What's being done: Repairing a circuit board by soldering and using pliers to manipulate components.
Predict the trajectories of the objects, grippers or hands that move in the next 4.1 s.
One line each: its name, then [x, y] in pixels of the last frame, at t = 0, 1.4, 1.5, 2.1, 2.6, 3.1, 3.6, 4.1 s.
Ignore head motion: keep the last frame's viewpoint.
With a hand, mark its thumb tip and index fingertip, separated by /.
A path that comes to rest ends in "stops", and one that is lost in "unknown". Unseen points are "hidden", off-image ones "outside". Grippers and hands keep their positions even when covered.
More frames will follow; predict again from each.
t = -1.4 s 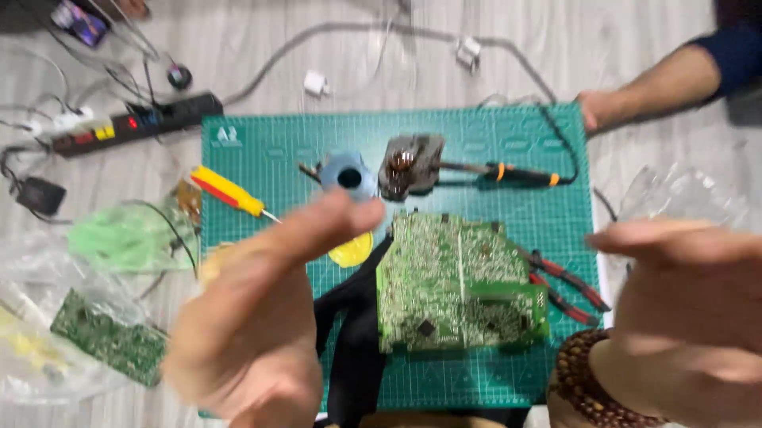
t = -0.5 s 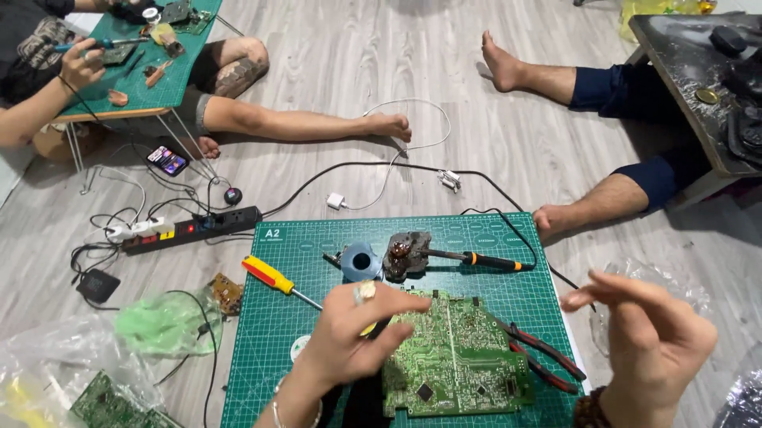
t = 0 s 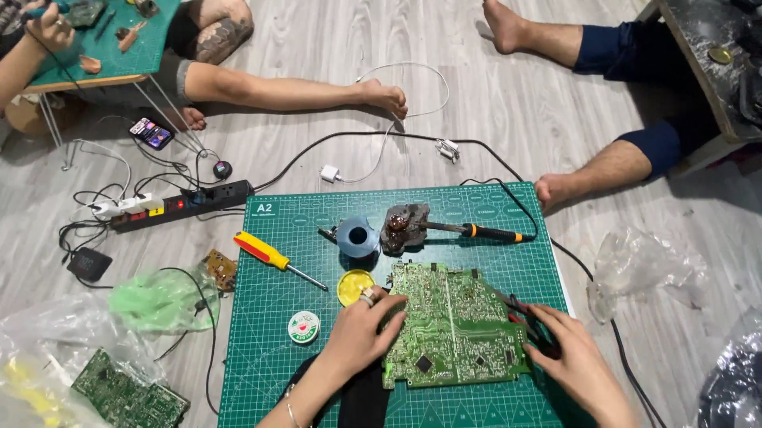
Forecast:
red-handled pliers: [529, 325] [578, 314] [571, 315] [558, 330] [562, 325] [545, 336] [558, 354] [561, 354]
left hand: [400, 315]/[402, 298] [372, 255]/[377, 242] [374, 249]/[375, 243] [402, 225]/[381, 224] [332, 225]/[340, 228] [362, 201]/[351, 207] [384, 212]/[380, 213] [362, 204]/[355, 206]
right hand: [529, 353]/[530, 310] [582, 355]/[595, 317] [576, 356]/[586, 317] [563, 370]/[569, 327] [572, 367]/[572, 327] [555, 374]/[554, 336] [569, 388]/[563, 350] [575, 388]/[564, 351]

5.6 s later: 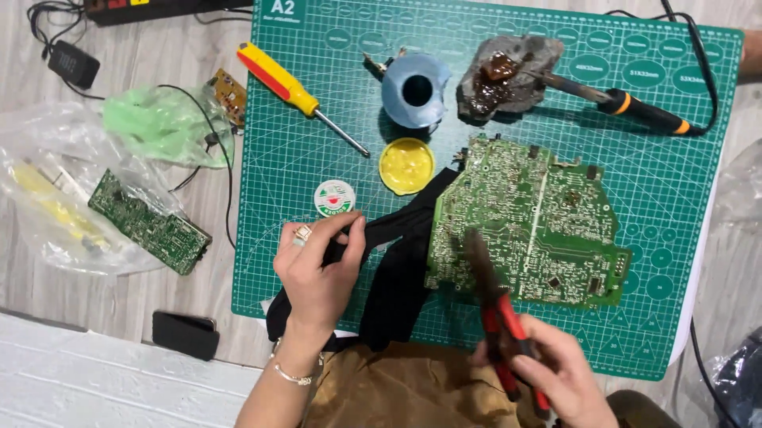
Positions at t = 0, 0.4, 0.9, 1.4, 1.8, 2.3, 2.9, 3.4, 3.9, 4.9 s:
red-handled pliers: [498, 311] [437, 320] [446, 322] [445, 312] [432, 313] [433, 271] [435, 258] [425, 265] [418, 276] [423, 270]
short thin wire piece: hidden [367, 224] [373, 236] [366, 237] [364, 234] [357, 243] [352, 246] [354, 240] [359, 239] [349, 241]
left hand: [359, 224]/[356, 217] [357, 236]/[354, 236] [368, 253]/[369, 260] [360, 261]/[365, 253] [352, 264]/[356, 266] [346, 269]/[357, 268] [344, 273]/[353, 277] [345, 269]/[354, 271] [349, 267]/[359, 270] [340, 268]/[348, 271]
right hand: [518, 366]/[491, 343] [460, 373]/[452, 353] [469, 372]/[487, 370] [464, 358]/[477, 359] [459, 354]/[449, 349] [461, 307]/[457, 320] [466, 291]/[467, 308] [456, 293]/[468, 313] [448, 304]/[469, 320] [456, 297]/[477, 317]

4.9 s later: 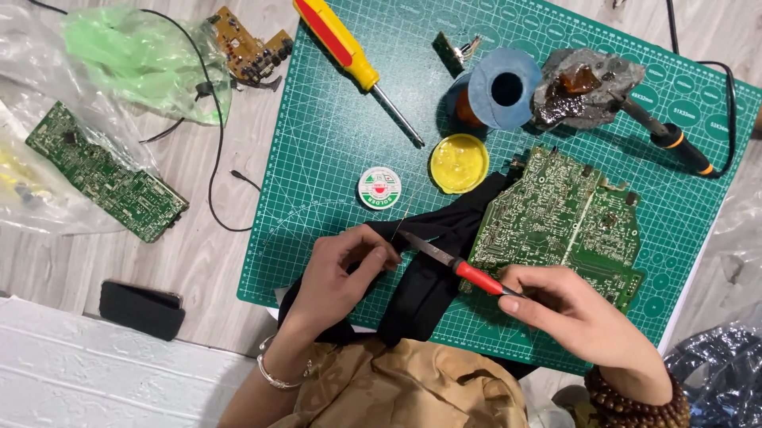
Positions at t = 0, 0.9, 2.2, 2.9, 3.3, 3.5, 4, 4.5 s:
red-handled pliers: [464, 269] [467, 247] [650, 270] [577, 360] [553, 366] [541, 361] [516, 349] [522, 350]
left hand: [383, 255]/[392, 260] [383, 255]/[389, 262] [382, 259]/[387, 264] [496, 318]/[502, 315] [515, 335]/[512, 330] [507, 331]/[506, 324] [514, 272]/[522, 263] [526, 244]/[531, 239]
right hand: [501, 300]/[518, 322] [505, 277]/[522, 302] [664, 317]/[646, 320] [583, 406]/[573, 394] [560, 416]/[552, 403] [549, 408]/[544, 400] [518, 397]/[526, 395] [527, 399]/[537, 396]

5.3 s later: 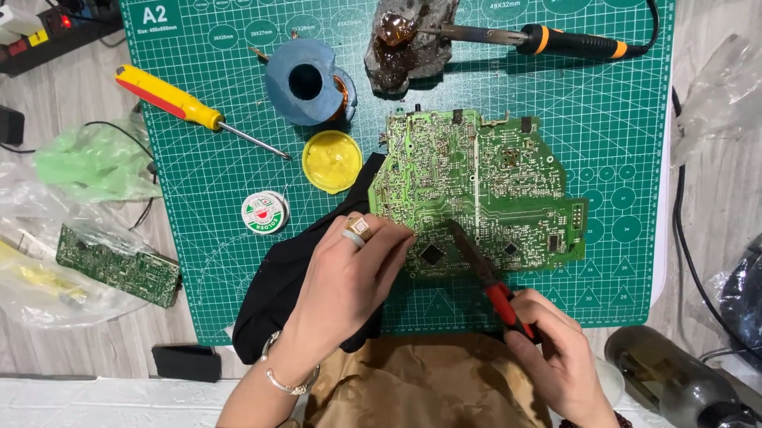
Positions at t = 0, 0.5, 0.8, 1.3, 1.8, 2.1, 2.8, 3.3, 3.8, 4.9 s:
red-handled pliers: [494, 290] [492, 290] [491, 293] [489, 292] [490, 292] [485, 293] [478, 289] [475, 287] [472, 289] [464, 296]
left hand: [408, 247]/[411, 234] [404, 254]/[410, 239] [407, 255]/[412, 240] [408, 255]/[411, 242] [406, 257]/[409, 241] [412, 261]/[411, 239] [430, 238]/[430, 220] [428, 239]/[433, 221] [428, 244]/[430, 230] [408, 253]/[408, 242]
right hand: [509, 343]/[506, 333] [503, 340]/[507, 333] [499, 344]/[508, 332] [498, 340]/[507, 331] [498, 337]/[507, 331] [493, 338]/[503, 329] [485, 332]/[490, 325] [482, 330]/[489, 325] [480, 334]/[485, 329] [473, 338]/[480, 334]

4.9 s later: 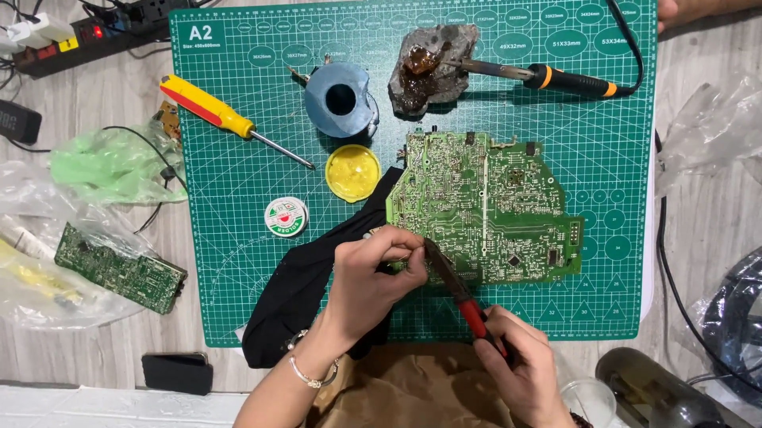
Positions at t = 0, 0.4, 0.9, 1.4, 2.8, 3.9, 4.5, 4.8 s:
red-handled pliers: [468, 307] [467, 287] [464, 274] [465, 271] [435, 335] [448, 302] stops
black cloth: [307, 276] [307, 276] [307, 276] [307, 276] [307, 276] [307, 276] [307, 276] [327, 286]
left hand: [420, 259]/[421, 247] [432, 235]/[430, 221] [440, 234]/[440, 212] [442, 234]/[442, 214] [368, 302]/[364, 288] [245, 224]/[241, 218] [247, 252]/[239, 241] [322, 256]/[301, 231]
right hand: [476, 348]/[483, 343] [473, 326]/[472, 327] [467, 323]/[458, 325] [467, 321]/[456, 322] [435, 380]/[439, 367] [453, 346]/[458, 340] [457, 348]/[463, 344] [459, 345]/[465, 339]

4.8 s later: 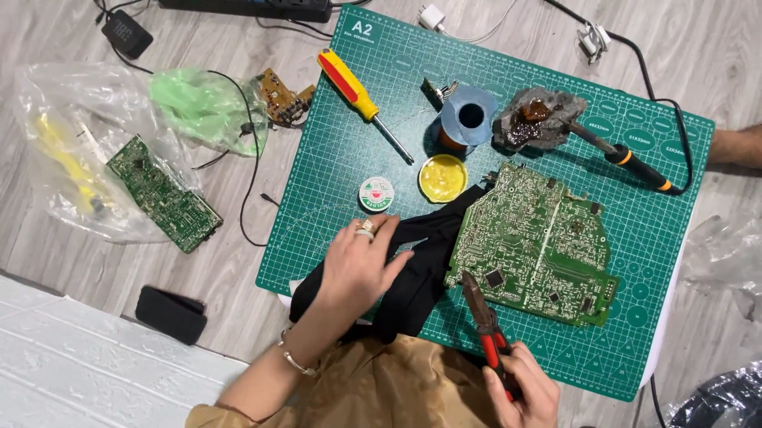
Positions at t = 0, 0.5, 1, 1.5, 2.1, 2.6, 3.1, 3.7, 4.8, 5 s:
red-handled pliers: [488, 329] [495, 331] [496, 339] [503, 340] [501, 344] [493, 343] [494, 348] [490, 344] [657, 320] [650, 314]
black cloth: [399, 271] [414, 275] [422, 281] [429, 278] [418, 274] stops
dark metal tweezers: hidden hidden [430, 230] [436, 228] [402, 251] [418, 260] [437, 271] [444, 276] [487, 235] [493, 241]
left hand: [403, 244]/[394, 216] [416, 244]/[417, 227] [422, 247]/[425, 224] [430, 244]/[429, 222] [391, 254]/[396, 244] [373, 263]/[386, 239] [434, 283]/[440, 273] [445, 286]/[450, 278] [502, 243]/[492, 243] [509, 249]/[504, 248]
right hand: [484, 371]/[492, 367] [488, 373]/[495, 372] [490, 379]/[496, 372] [497, 379]/[503, 373] [493, 386]/[499, 377] [489, 387]/[496, 377] [492, 391]/[497, 378] [490, 389]/[498, 378] [634, 349]/[654, 354] [626, 347]/[646, 350]

